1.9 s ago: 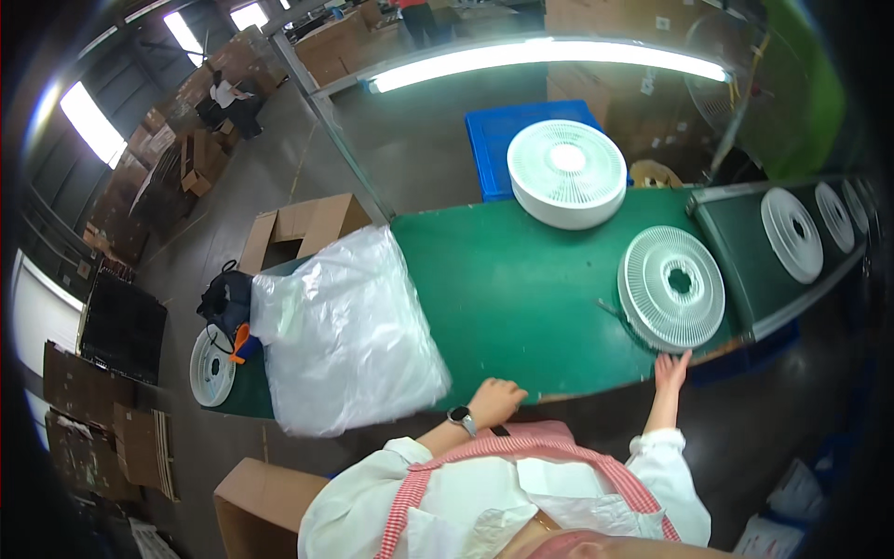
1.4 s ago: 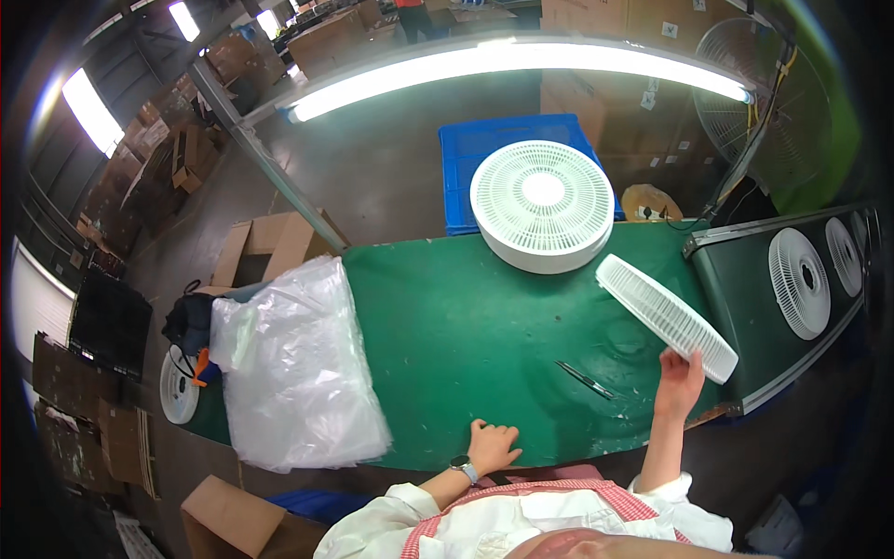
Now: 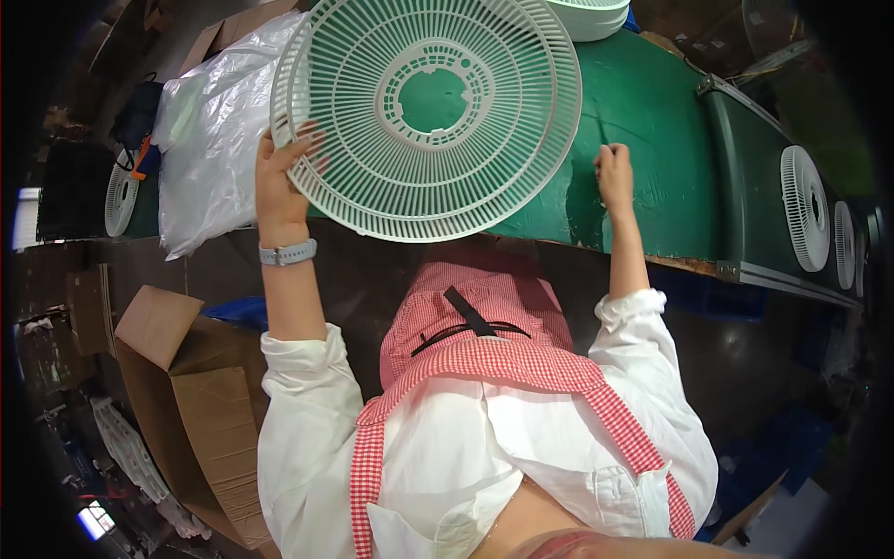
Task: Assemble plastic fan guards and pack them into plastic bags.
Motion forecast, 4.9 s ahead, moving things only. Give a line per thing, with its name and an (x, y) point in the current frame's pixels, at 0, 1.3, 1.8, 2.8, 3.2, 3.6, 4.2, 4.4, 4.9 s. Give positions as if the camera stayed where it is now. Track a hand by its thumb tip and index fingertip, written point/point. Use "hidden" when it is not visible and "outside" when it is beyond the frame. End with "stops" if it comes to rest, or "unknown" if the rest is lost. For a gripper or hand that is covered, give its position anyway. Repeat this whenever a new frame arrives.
white rear fan guard with center hole: (430, 103) (456, 128) (448, 155) (466, 154) stops
green utility knife: (603, 140) (625, 188) (468, 221) (481, 219) (478, 207) (485, 222) (481, 208) stops
left hand: (301, 140)/(292, 114) (356, 168)/(359, 164) (350, 171)/(344, 164) (408, 160)/(401, 154) (414, 158)/(410, 154) (410, 158)/(400, 153) (402, 158)/(396, 151) (389, 158)/(385, 151) (401, 155)/(405, 149)
right hand: (602, 146)/(606, 149) (629, 184)/(610, 179) (474, 232)/(471, 209) (478, 229)/(492, 213) (480, 223)/(492, 205) (484, 231)/(495, 214) (483, 223)/(494, 206) (488, 222)/(500, 204) (483, 219)/(493, 201)

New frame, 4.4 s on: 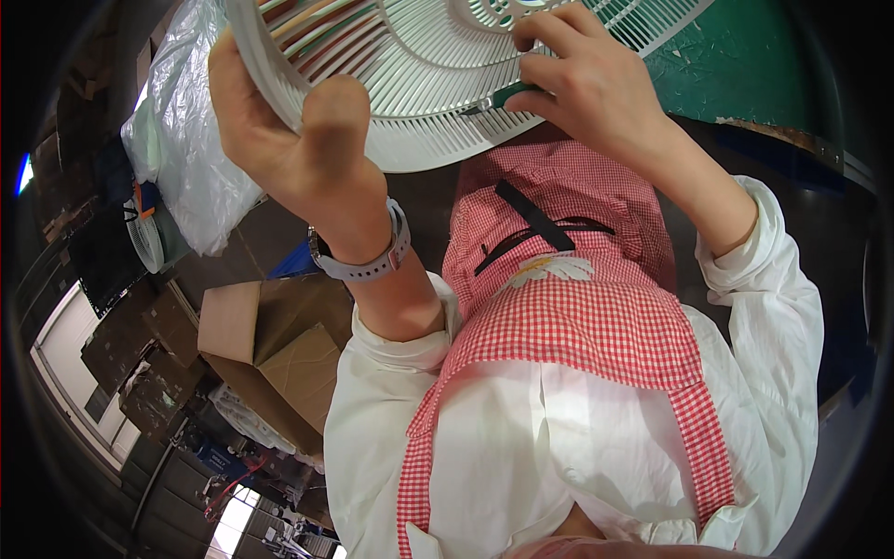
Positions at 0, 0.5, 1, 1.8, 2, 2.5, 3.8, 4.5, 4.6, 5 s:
white rear fan guard with center hole: (454, 31) (458, 29) (417, 34) (437, 36) (436, 34) (433, 37) (443, 33) stops
green utility knife: (517, 94) (508, 97) (528, 94) (529, 108) (527, 100) (524, 88) (541, 109) (529, 83) (534, 88) (544, 103)
left hand: (330, 89)/(318, 85) (337, 81)/(335, 72) (373, 127)/(286, 67) (393, 124)/(312, 117) (403, 122)/(326, 127) (402, 104)/(342, 132) (417, 105)/(360, 128) (399, 106)/(345, 128) (389, 109)/(336, 133) (399, 103)/(347, 125)
right hand: (528, 107)/(537, 79) (518, 108)/(525, 79) (536, 104)/(528, 83) (488, 132)/(500, 116) (492, 124)/(501, 109) (485, 119)/(499, 106) (504, 136)/(517, 118) (492, 115)/(498, 97) (497, 117)/(505, 96) (505, 132)/(518, 115)

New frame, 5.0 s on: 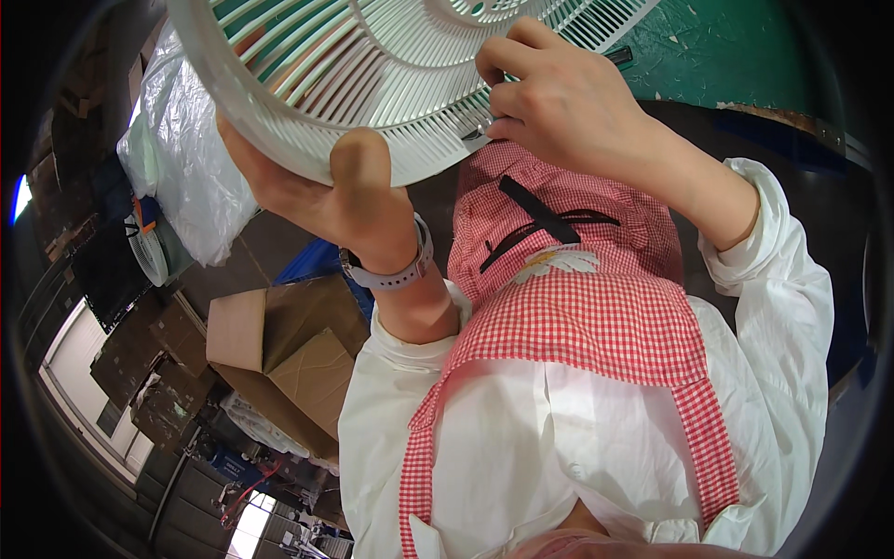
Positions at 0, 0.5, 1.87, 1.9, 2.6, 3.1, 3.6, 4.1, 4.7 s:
green utility knife: (539, 96) (525, 74) (545, 91) (546, 93) (534, 83) (551, 89) (541, 75) (560, 90) (548, 80)
left hand: (391, 106)/(339, 133) (360, 104)/(332, 107) (357, 108)/(323, 89) (358, 107)/(324, 88) (357, 105)/(315, 75) (327, 138)/(274, 92) (340, 130)/(232, 78) (360, 94)/(341, 117) (360, 88)/(345, 96)
right hand: (502, 129)/(514, 110) (492, 104)/(500, 92) (508, 117)/(523, 101) (509, 119)/(523, 103) (501, 109)/(514, 99) (522, 105)/(536, 98) (505, 99)/(522, 91) (524, 115)/(537, 100) (516, 104)/(532, 97)

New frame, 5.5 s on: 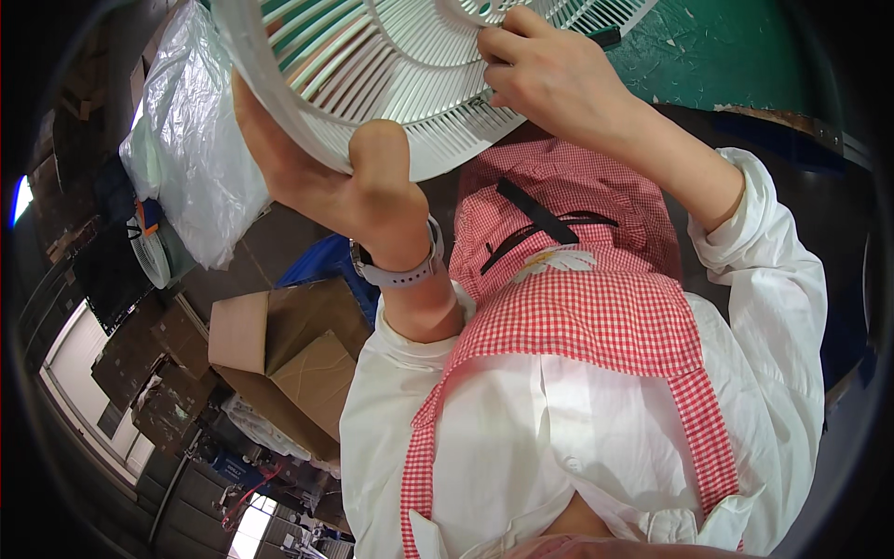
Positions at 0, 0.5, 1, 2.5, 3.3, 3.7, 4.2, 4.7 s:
white rear fan guard with center hole: (441, 31) (436, 15) outside outside outside outside outside (408, 22)
green utility knife: (541, 71) (646, 124) hidden hidden hidden hidden hidden hidden
left hand: (420, 97)/(373, 76) (328, 125)/(263, 80) (425, 171)/(423, 197) (532, 153)/(540, 124) (485, 143)/(503, 123) (499, 147)/(495, 146) (511, 162)/(495, 146) (294, 169)/(238, 119)
right hand: (505, 92)/(511, 81) (610, 141)/(626, 133) unknown

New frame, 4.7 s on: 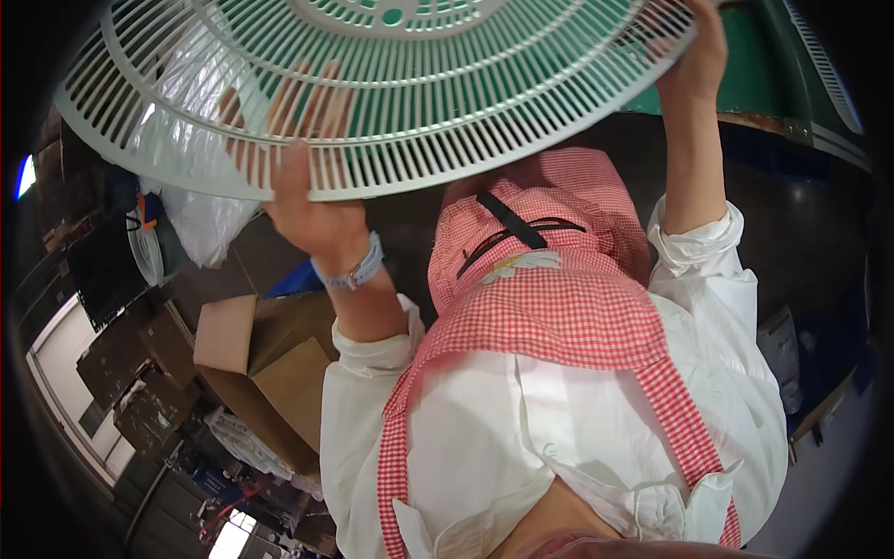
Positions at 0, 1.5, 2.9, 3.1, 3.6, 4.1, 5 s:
white rear fan guard with center hole: (391, 35) (405, 43) (410, 46) (409, 47) (419, 41) (416, 43) (392, 55)
green utility knife: hidden (475, 119) (470, 109) (467, 106) (428, 129) (432, 135) (679, 40)
left hand: (293, 143)/(253, 104) (322, 127)/(268, 56) (300, 113)/(296, 78) (303, 113)/(297, 96) (320, 116)/(248, 53) (331, 127)/(269, 55) (327, 137)/(305, 119)
right hand: outside (450, 141)/(460, 123) (452, 132)/(455, 110) (449, 123)/(450, 103) (403, 145)/(412, 126) (413, 143)/(424, 130) (559, 108)/(540, 48)

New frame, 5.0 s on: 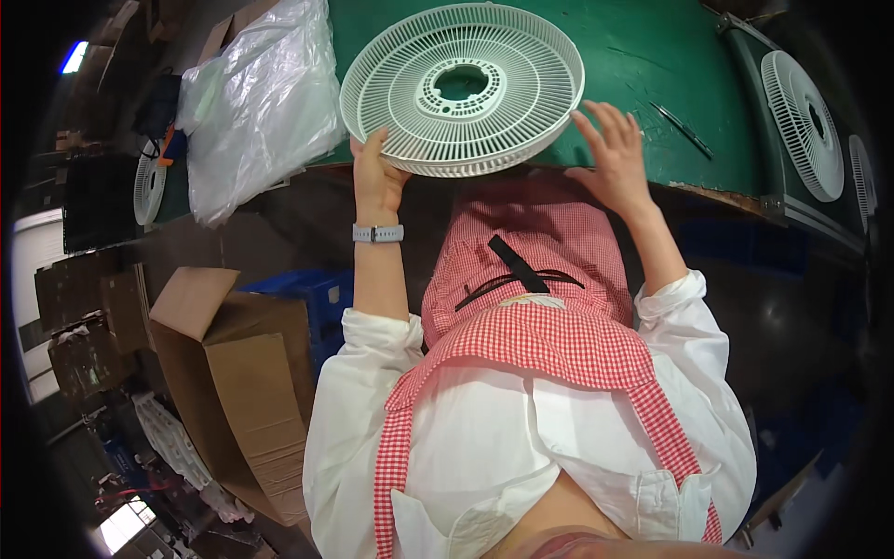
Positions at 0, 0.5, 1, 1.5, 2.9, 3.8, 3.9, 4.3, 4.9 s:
white rear fan guard with center hole: (461, 88) (467, 17) outside outside (473, 42) (486, 29) (488, 31) (497, 27) (506, 11)
left hand: (386, 132)/(368, 114) (387, 46)/outside (401, 10)/outside (409, 26)/outside (411, 83)/(404, 6) (431, 66)/outside (434, 68)/outside (442, 60)/outside (470, 41)/outside
right hand: (577, 167)/(578, 110) (580, 41)/outside outside unknown

